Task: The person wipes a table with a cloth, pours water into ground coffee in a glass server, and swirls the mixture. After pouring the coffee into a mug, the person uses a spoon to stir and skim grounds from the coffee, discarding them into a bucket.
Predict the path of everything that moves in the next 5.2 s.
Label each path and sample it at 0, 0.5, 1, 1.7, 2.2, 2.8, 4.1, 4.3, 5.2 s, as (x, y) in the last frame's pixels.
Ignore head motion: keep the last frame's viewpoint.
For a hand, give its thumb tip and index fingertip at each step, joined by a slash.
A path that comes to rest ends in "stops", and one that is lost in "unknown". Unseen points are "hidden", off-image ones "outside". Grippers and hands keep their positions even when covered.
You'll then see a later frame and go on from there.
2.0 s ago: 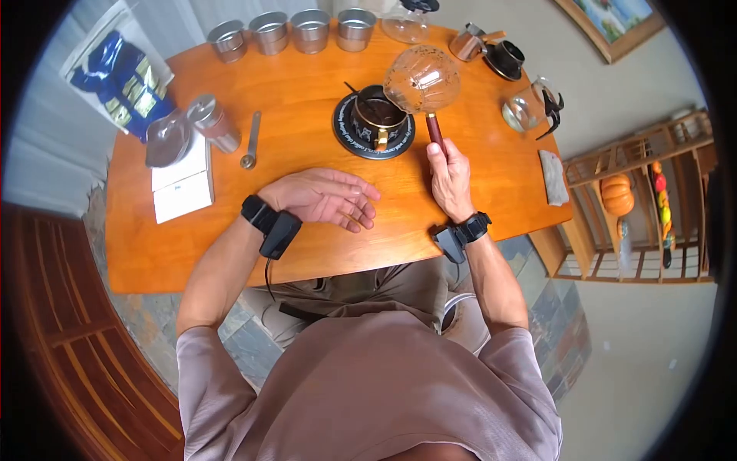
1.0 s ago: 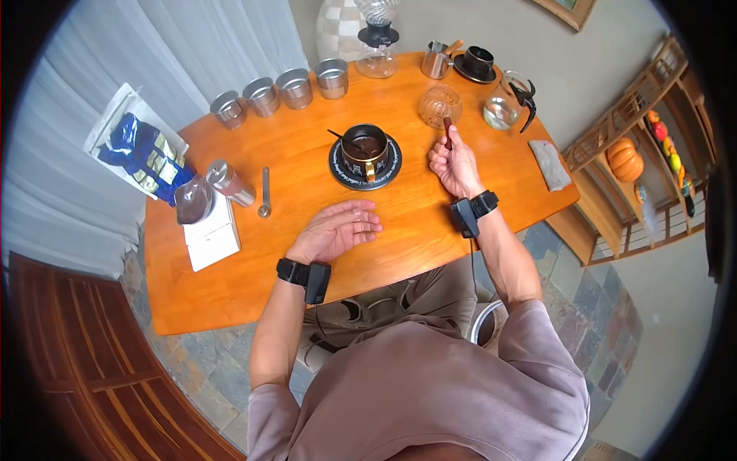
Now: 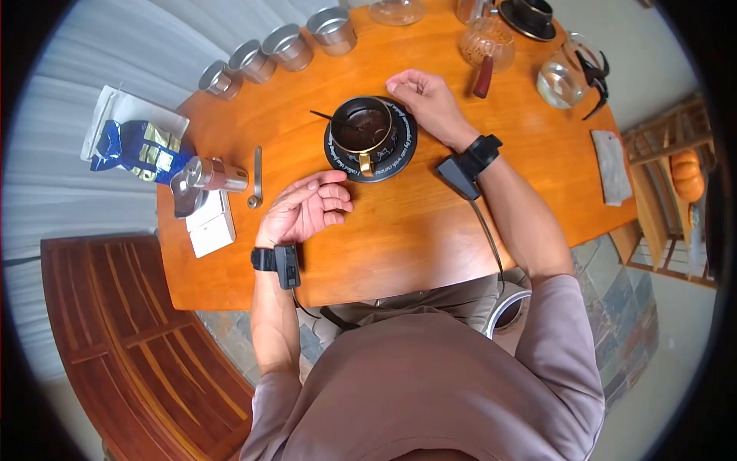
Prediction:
left hand: (310, 178)/(341, 174) (309, 173)/(334, 172) (305, 187)/(290, 205) (357, 395)/(358, 390) (379, 413)/(379, 408) (376, 452)/(378, 447) (335, 342)/(331, 336) (327, 329)/(325, 328) (339, 176)/(349, 169)
right hand: (390, 84)/(386, 88) (393, 89)/(388, 95) (398, 84)/(394, 90) (410, 72)/(401, 71) (416, 63)/(407, 60) (418, 59)/(409, 58) (412, 68)/(400, 70) (406, 75)/(398, 75) (314, 120)/(318, 103)

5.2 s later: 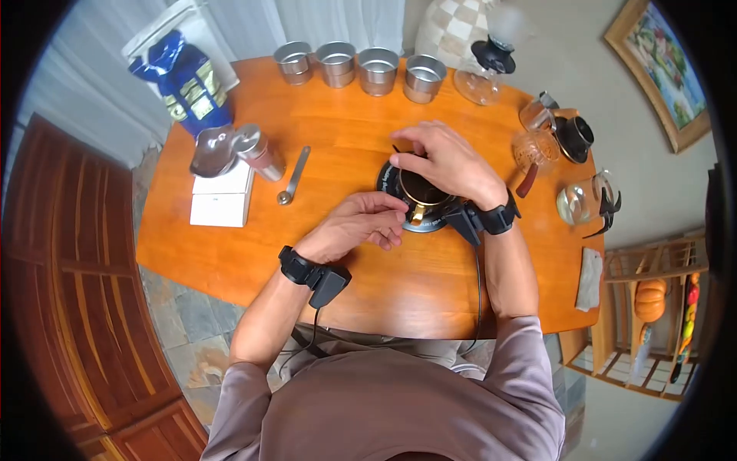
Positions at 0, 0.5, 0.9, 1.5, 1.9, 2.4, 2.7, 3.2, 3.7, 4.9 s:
black mug with gold handle: (423, 188) (423, 188) (424, 184) (422, 186) (423, 185) (420, 184) (420, 184) (420, 183) (413, 205) (403, 247)
black and gold spoon: (397, 151) (431, 170) (434, 163) (446, 175) (448, 177) (444, 192) (440, 178) (436, 172) (431, 197) (428, 230)
black saucer with white lettering: (415, 201) (415, 201) (415, 201) (415, 201) (415, 201) (415, 201) (415, 201) (415, 201) (406, 216) (396, 252)
left hand: (397, 216)/(403, 212) (423, 223)/(428, 226) (416, 217)/(412, 238) (410, 218)/(410, 236) (411, 217)/(411, 235) (411, 217)/(412, 234) (411, 217)/(411, 236) (411, 216)/(411, 235) (406, 239)/(403, 260) (383, 286)/(383, 298)
right hand: (398, 157)/(403, 141) (427, 142)/(431, 142) (437, 142)/(442, 141) (441, 162)/(443, 162) (442, 166)/(444, 166) (441, 188)/(446, 187) (435, 174)/(437, 174) (437, 167)/(438, 169) (433, 204)/(433, 200) (426, 238)/(431, 236)

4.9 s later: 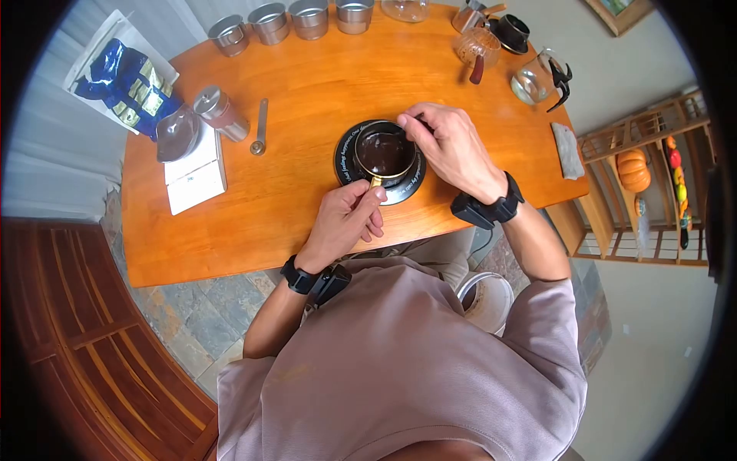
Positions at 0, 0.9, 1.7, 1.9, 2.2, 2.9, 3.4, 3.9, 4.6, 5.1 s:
black mug with gold handle: (385, 151) (378, 153) (385, 151) (387, 153) (388, 157) (390, 161) stops
black and gold spoon: (402, 129) (395, 148) (410, 130) (409, 135) (406, 142) (419, 180) (434, 155) (430, 170) (421, 181) (413, 183)
left hand: (379, 189)/(383, 205) (380, 194)/(381, 209) (375, 185)/(384, 203) (377, 190)/(384, 207) (381, 195)/(386, 209) (386, 202)/(389, 208) (390, 205)/(381, 219) (388, 206)/(388, 209) (390, 205)/(388, 209) (390, 207)/(380, 220)
right hand: (404, 123)/(408, 123) (378, 147)/(378, 142) (411, 130)/(410, 130) (410, 135)/(407, 134) (409, 146)/(402, 142) (427, 185)/(419, 179) (446, 164)/(440, 156) (443, 172)/(436, 166) (433, 176)/(422, 175) (427, 182)/(415, 180)

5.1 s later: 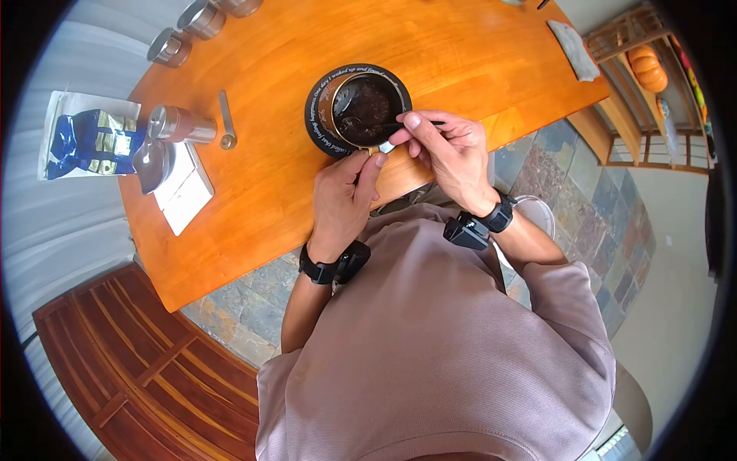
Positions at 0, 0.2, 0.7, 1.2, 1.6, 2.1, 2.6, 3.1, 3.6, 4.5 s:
black and gold spoon: (395, 123) (398, 125) (412, 116) (414, 107) (409, 125) (396, 120) (406, 109) (395, 128) (410, 101) (397, 125)
left hand: (380, 158)/(374, 175) (380, 158)/(374, 176) (378, 155)/(382, 161) (380, 158)/(382, 161) (379, 158)/(381, 161) (380, 157)/(373, 176) (381, 158)/(381, 163) (381, 158)/(377, 171) (381, 158)/(381, 162) (381, 159)/(381, 163)
right hand: (410, 118)/(398, 119) (413, 121)/(400, 121) (442, 110)/(425, 109) (432, 107)/(422, 102) (425, 118)/(411, 118) (420, 106)/(404, 112) (426, 107)/(410, 105) (411, 120)/(396, 122) (447, 88)/(423, 96) (415, 112)/(401, 118)

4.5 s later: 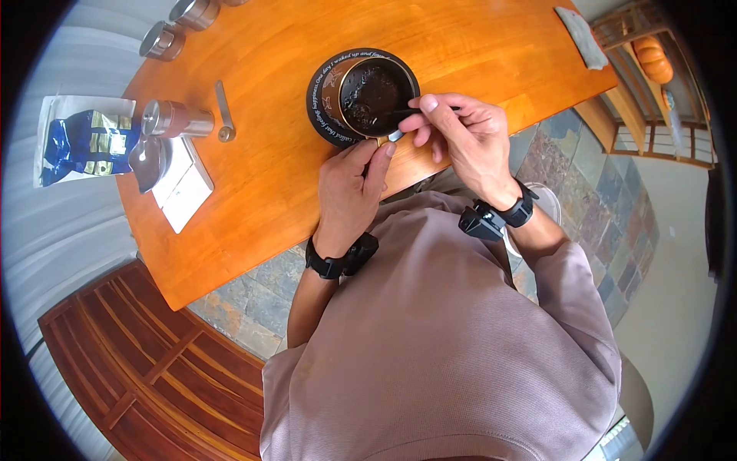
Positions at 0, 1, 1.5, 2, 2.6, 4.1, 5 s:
black and gold spoon: (407, 112) (406, 102) (398, 125) (404, 95) (387, 93) (380, 84) (400, 95)
left hand: (389, 147)/(388, 152) (387, 148)/(388, 151) (388, 147)/(380, 164) (387, 146)/(377, 165) (388, 146)/(378, 163) (386, 144)/(387, 151) (385, 146)/(387, 149)
right hand: (425, 98)/(410, 104) (420, 111)/(413, 101) (410, 138)/(411, 129) (414, 108)/(416, 98) (396, 106)/(395, 94) (394, 96)/(394, 85) (409, 104)/(414, 96)

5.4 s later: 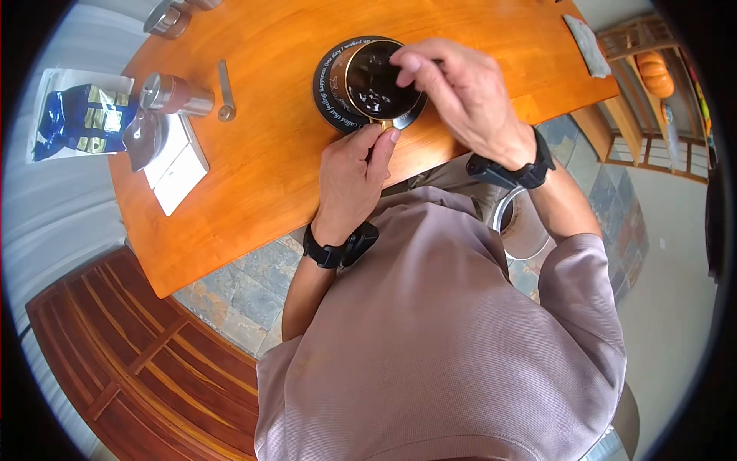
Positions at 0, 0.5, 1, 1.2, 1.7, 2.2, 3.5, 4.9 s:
black mug with gold handle: (383, 81) (383, 81) (374, 81) (372, 81) (372, 82) (368, 82) (366, 81) (369, 74)
black and gold spoon: (389, 63) (401, 94) (426, 88) stops
left hand: (392, 132)/(392, 138) (391, 134)/(392, 139) (392, 132)/(393, 138) (389, 132)/(393, 137) (384, 130)/(389, 135) (379, 128)/(387, 133) (380, 127)/(383, 134) (375, 149)/(365, 157)
right hand: (410, 66)/(404, 60) (412, 104)/(419, 95) (525, 75)/(492, 64) (606, 97)/(553, 69) (537, 137)/(551, 115) (528, 140)/(549, 113) (521, 112)/(570, 118) (517, 143)/(540, 119)

